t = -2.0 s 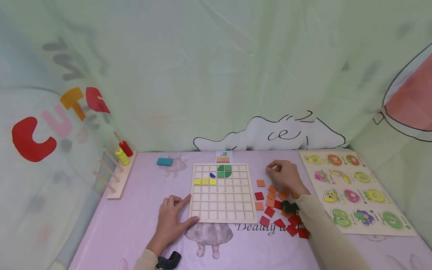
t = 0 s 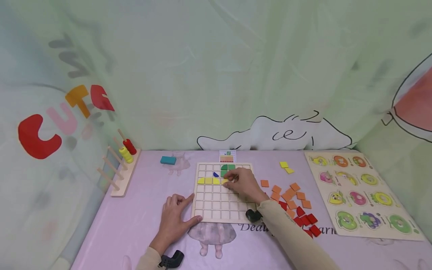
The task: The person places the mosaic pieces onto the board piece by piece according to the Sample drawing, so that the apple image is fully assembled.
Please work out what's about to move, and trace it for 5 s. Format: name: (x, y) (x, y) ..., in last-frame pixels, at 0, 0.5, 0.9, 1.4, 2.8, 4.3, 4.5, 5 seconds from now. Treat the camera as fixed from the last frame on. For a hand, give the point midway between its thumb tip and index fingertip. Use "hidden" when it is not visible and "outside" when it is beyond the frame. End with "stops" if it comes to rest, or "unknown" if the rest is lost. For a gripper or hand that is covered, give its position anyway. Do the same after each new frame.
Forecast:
yellow square tile: (284, 164) (284, 164) (284, 164) (274, 164) (232, 181) stops
yellow square tile: (290, 170) (290, 170) (290, 170) (290, 170) (290, 170) (285, 174) (284, 174) (255, 172)
right hand: (235, 181) (280, 160) (294, 165) (284, 162) (244, 181) (292, 176) (291, 175) (265, 172)

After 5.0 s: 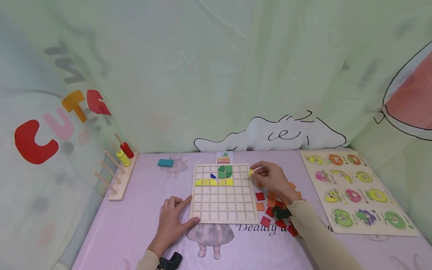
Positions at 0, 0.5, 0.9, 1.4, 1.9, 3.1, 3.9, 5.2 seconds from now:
yellow square tile: (251, 173) (238, 180) stops
orange square tile: hidden hidden hidden hidden (273, 190) (214, 183) (198, 189) (198, 189)
right hand: (261, 172) (248, 179) (247, 180) (268, 177) (281, 189) (224, 183) (209, 189) (209, 188)

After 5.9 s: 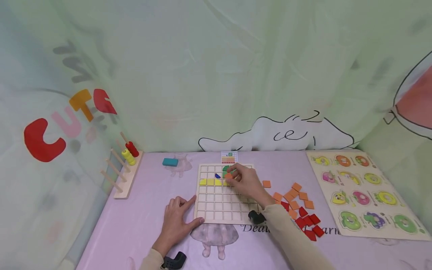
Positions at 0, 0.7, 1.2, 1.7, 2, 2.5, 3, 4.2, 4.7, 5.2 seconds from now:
orange square tile: (228, 176) (246, 189) stops
orange square tile: (267, 184) hidden hidden hidden hidden (266, 184) (260, 182) (244, 197) stops
right hand: (237, 177) (256, 190) (255, 188) (255, 188) (272, 179) (276, 184) (271, 179) (255, 197) (278, 183) (284, 194)

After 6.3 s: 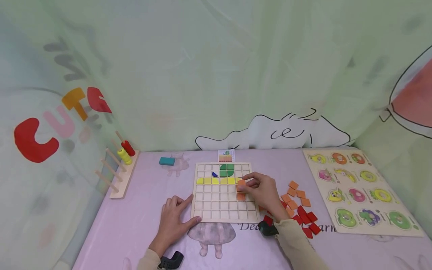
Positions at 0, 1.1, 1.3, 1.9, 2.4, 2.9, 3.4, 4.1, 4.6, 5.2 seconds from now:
orange square tile: (242, 184) (232, 188) stops
orange square tile: (273, 202) (273, 202) (273, 202) (273, 201) (273, 200) (271, 195) (249, 186) (234, 196) stops
right hand: (251, 184) (242, 188) (242, 188) (258, 183) (277, 200) (277, 195) (258, 185) (244, 197) (243, 197) (257, 190)

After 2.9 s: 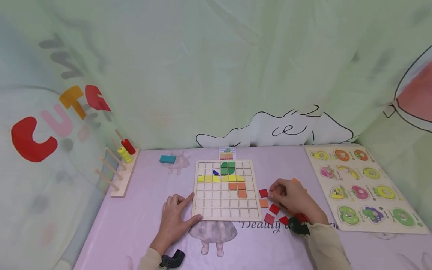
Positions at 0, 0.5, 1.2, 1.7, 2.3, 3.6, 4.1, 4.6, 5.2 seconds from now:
orange square tile: (273, 194) (251, 184) (235, 194) stops
orange square tile: (264, 203) (264, 203) (264, 203) (264, 203) (264, 203) (244, 186) (225, 187) stops
right hand: (279, 193) (259, 183) (246, 195) (244, 195) (259, 189) (253, 187) (234, 187) (235, 186) (287, 188)

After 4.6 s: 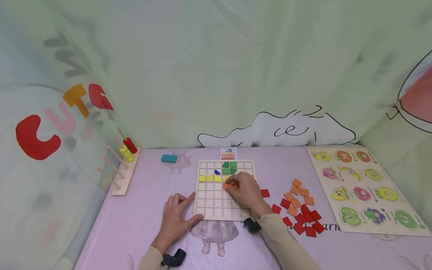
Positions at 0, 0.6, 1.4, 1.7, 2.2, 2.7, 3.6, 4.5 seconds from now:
orange square tile: (289, 197) (289, 196) (290, 196) (275, 183) (232, 192) (227, 194) stops
right hand: (236, 186) (289, 189) (296, 196) (280, 184) (242, 192) (237, 194) (264, 179) (299, 178)

